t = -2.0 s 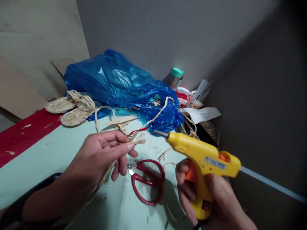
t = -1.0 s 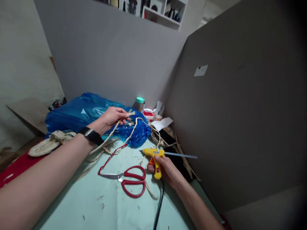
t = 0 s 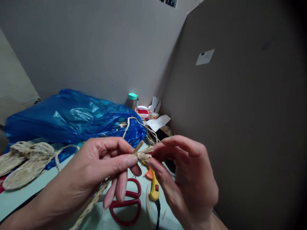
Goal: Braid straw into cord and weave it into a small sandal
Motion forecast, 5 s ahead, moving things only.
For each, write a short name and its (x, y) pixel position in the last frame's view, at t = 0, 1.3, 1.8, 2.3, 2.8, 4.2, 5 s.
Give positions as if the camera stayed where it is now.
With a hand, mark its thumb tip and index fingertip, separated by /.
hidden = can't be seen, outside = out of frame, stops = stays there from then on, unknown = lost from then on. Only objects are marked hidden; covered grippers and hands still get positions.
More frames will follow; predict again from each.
braided straw cord: (102, 188) (143, 159) (106, 213) (104, 217) (108, 207) (118, 192) (112, 196)
left hand: (141, 155)/(137, 169) (145, 163)/(144, 169) (144, 163)/(144, 173) (143, 166)/(137, 174) (151, 159)/(146, 167) (150, 160)/(148, 170) (145, 153)/(141, 161)
right hand: (150, 160)/(163, 143) (152, 155)/(150, 147) (149, 163)/(147, 165) (148, 167)/(142, 170) (156, 178)/(148, 173) (149, 156)/(158, 174) (168, 137)/(165, 150)

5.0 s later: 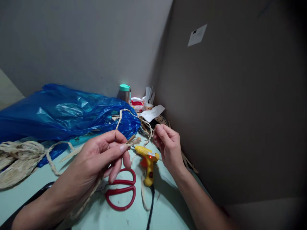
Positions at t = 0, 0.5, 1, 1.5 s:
braided straw cord: (96, 187) (96, 185) (70, 161) (57, 161)
left hand: (132, 143)/(128, 151) (128, 141)/(125, 148) (102, 129)/(101, 124) (85, 124)/(82, 122)
right hand: (157, 125)/(155, 139) (145, 134)/(142, 148) (158, 159)/(157, 179) (171, 186)/(161, 192)

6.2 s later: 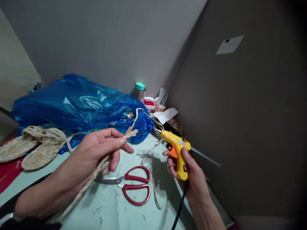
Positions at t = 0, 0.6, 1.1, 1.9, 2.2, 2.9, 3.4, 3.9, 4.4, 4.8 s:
yellow hot glue gun: (178, 147) (172, 156) (166, 163) stops
braided straw cord: (97, 171) (90, 209) outside (109, 220) (109, 216) (138, 183) (122, 191) (139, 187) (139, 186) (120, 191)
left hand: (129, 138)/(129, 148) (130, 169)/(124, 175) (147, 190)/(141, 202) (142, 188)/(140, 195) (141, 183)/(140, 190) (139, 179)/(134, 186) (138, 184)/(136, 188) (139, 182)/(138, 190) (143, 185)/(138, 196) (136, 182)/(134, 198)

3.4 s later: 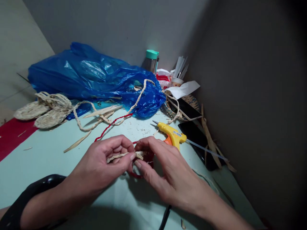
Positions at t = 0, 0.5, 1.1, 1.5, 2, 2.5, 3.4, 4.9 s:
braided straw cord: (115, 157) (136, 157) (137, 156) (114, 157) (95, 198) (98, 200) (38, 137) hidden
left hand: (136, 154)/(134, 158) (137, 152)/(136, 160) (141, 156)/(135, 166) (133, 152)/(130, 168) (140, 151)/(134, 166) (146, 156)/(143, 179) (79, 74)/(80, 93) unknown
right hand: (137, 162)/(136, 157) (141, 160)/(143, 162) (143, 160)/(143, 165) (155, 140)/(147, 130) (138, 150)/(148, 164) (145, 146)/(158, 165) (231, 99)/(220, 115) unknown

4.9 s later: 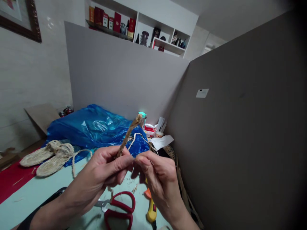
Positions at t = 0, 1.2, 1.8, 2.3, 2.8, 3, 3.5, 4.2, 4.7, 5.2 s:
braided straw cord: (121, 150) (112, 151) (112, 155) (113, 152) (95, 143) (102, 151) (97, 165) (104, 153) (99, 159) (91, 159)
left hand: (135, 153)/(127, 167) (132, 150)/(126, 157) (135, 161)/(132, 162) (133, 157)/(127, 149) (117, 146)/(111, 140) (123, 150)/(120, 155) (110, 168)/(103, 186) (106, 156)/(107, 159) (102, 159)/(103, 161) (94, 163)/(94, 157)
right hand: (139, 157)/(137, 176) (128, 161)/(143, 133) (133, 162)/(149, 130) (130, 159)/(151, 134) (125, 166)/(121, 158) (131, 162)/(129, 178) (122, 163)/(118, 179) (111, 169)/(116, 191) outside (126, 190)/(128, 203)

